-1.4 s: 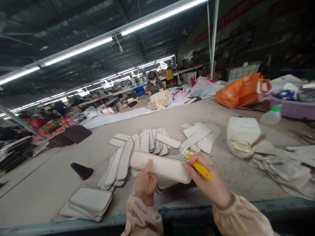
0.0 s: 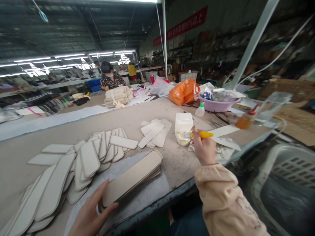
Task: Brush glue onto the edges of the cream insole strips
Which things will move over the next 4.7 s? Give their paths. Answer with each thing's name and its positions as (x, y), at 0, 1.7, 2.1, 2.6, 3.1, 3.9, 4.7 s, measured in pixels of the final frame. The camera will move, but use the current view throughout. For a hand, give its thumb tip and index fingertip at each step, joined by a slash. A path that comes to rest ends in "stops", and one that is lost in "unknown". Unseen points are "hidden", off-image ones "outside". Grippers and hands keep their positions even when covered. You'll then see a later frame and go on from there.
yellow-handled glue brush: (200, 134) (198, 134) (136, 168) (126, 175) (163, 146) (145, 161) (145, 168)
left hand: (113, 199)/(108, 180) (116, 202)/(109, 176) (119, 204)/(99, 172) (119, 203)/(97, 173) (118, 200)/(100, 171) (119, 202)/(102, 172) (119, 199)/(104, 171)
right hand: (196, 131)/(192, 134) (191, 130)/(189, 132) (131, 165)/(131, 170) (121, 172)/(127, 190) (157, 144)/(161, 155) (138, 160)/(145, 177) (138, 167)/(141, 167)

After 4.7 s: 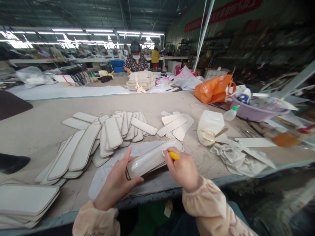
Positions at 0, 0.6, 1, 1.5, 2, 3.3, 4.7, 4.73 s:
yellow-handled glue brush: (171, 155) (153, 160) (173, 149) (179, 147) (183, 147) (250, 138) (184, 138) (183, 138)
thin white liner strip: (172, 126) (172, 126) (172, 126) (172, 126) (172, 126) (176, 124) (155, 155) (155, 156)
left hand: (140, 176)/(130, 147) (142, 181)/(128, 147) (142, 180)/(129, 147) (141, 178)/(129, 147) (140, 176)/(130, 147) (162, 127)/(161, 128) (131, 161)/(129, 158) (131, 161)/(129, 158)
right hand: (165, 152)/(165, 153) (147, 159)/(147, 177) (167, 145)/(168, 159) (174, 143)/(176, 160) (177, 144)/(175, 151) (251, 131)/(240, 132) (176, 140)/(179, 136) (175, 140)/(178, 136)

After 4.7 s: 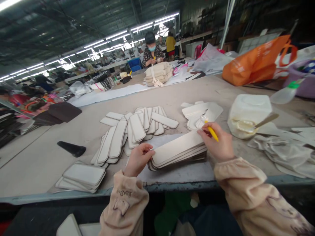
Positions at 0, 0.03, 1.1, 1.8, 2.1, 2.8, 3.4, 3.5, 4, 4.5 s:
yellow-handled glue brush: (211, 129) (210, 129) (206, 131) (208, 129) (209, 129) (209, 130) (213, 129) (214, 129) (215, 131) (217, 132)
cream insole strip: (178, 151) (178, 151) (178, 151) (178, 151) (178, 151) (177, 149) (171, 142) (167, 143) (164, 138) (169, 138)
thin white liner strip: (178, 147) (177, 148) (175, 149) (175, 149) (175, 150) (177, 148) (171, 142) (167, 142) (164, 137) (169, 138)
left hand: (155, 151)/(153, 149) (155, 151)/(153, 149) (155, 151)/(154, 151) (155, 152)/(154, 151) (155, 151)/(154, 151) (162, 158)/(158, 150) (153, 143)/(148, 138) (149, 140)/(145, 136) (140, 137)/(136, 129) (139, 137)/(138, 130)
right hand: (200, 131)/(204, 127) (200, 132)/(204, 128) (198, 134)/(200, 128) (198, 134)/(203, 128) (199, 134)/(203, 127) (200, 136)/(202, 128) (199, 134)/(206, 126) (199, 134)/(207, 127) (198, 133)/(211, 130) (199, 133)/(212, 129)

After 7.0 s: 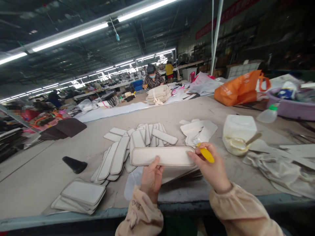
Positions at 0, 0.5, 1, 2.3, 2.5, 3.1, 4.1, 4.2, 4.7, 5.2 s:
yellow-handled glue brush: (204, 151) (223, 148) (225, 147) (181, 161) (201, 153) (180, 166) (179, 175) (168, 187) (213, 155) (216, 151)
cream insole strip: (163, 156) (156, 139) (172, 136) stops
thin white liner strip: (163, 156) (156, 139) (172, 136) stops
left hand: (159, 157)/(155, 151) (155, 134)/(153, 129) (169, 123)/(166, 121) (162, 184)/(155, 158) (162, 182)/(155, 157) (161, 183)/(154, 156) (161, 182)/(155, 156) (160, 180)/(155, 157) (161, 183)/(155, 156) (161, 185)/(153, 158)
right hand: (190, 153)/(199, 149) (210, 146)/(217, 145) (214, 145)/(217, 143) (177, 156)/(178, 166) (196, 149)/(196, 157) (176, 161)/(176, 173) (178, 173)/(179, 175) (163, 183)/(164, 185) (206, 151)/(205, 156) (214, 146)/(208, 150)

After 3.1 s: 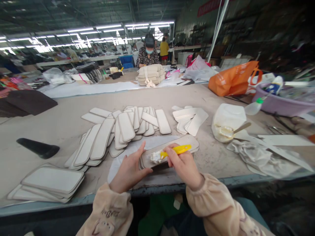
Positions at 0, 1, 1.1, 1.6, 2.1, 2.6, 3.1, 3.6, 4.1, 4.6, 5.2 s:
yellow-handled glue brush: (172, 152) (170, 161) (157, 173) (206, 141) (213, 137) (282, 134) (304, 136) (294, 137) (272, 131) (220, 131) (197, 135)
thin white liner strip: hidden hidden hidden hidden hidden (195, 119) (195, 119) (208, 119) (217, 106) (181, 142) (170, 149)
left hand: (150, 169)/(143, 141) (149, 167)/(144, 141) (149, 166)/(144, 142) (150, 168)/(144, 141) (150, 170)/(141, 143) (181, 125)/(180, 123) (190, 135)/(191, 131) (195, 130)/(194, 132) (203, 102)/(195, 103) (151, 143)/(148, 146) (144, 156)/(143, 162)
right hand: (169, 147)/(167, 159) (169, 159)/(169, 161) (152, 170)/(153, 171) (200, 137)/(197, 143) (212, 132)/(204, 136) (291, 128)/(272, 128) (310, 130)/(290, 129) (301, 130)/(284, 129) (266, 128)/(261, 123) (206, 133)/(212, 129) (189, 138)/(191, 133)

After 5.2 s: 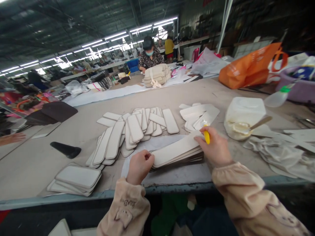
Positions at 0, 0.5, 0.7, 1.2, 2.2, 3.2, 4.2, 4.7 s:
yellow-handled glue brush: (206, 133) (207, 135) (208, 134) (212, 134) (236, 121) (225, 131) (218, 131) (228, 129)
cream insole strip: (177, 152) (177, 152) (177, 152) (177, 152) (179, 149) (196, 165) (196, 168) (205, 166)
thin white liner strip: (177, 148) (176, 149) (176, 150) (176, 150) (187, 148) (211, 167) (206, 170) (219, 170)
left hand: (152, 156)/(152, 161) (152, 156)/(151, 161) (153, 155)/(151, 161) (152, 155)/(151, 154) (156, 162)/(151, 161) (200, 170)/(204, 176) (204, 173)/(204, 176) (214, 195)/(219, 199)
right hand: (197, 137)/(200, 131) (197, 138)/(201, 132) (197, 139)/(201, 133) (200, 138)/(206, 132) (213, 128)/(232, 120) (205, 135)/(219, 130) (202, 135)/(214, 132) (212, 131)/(226, 129)

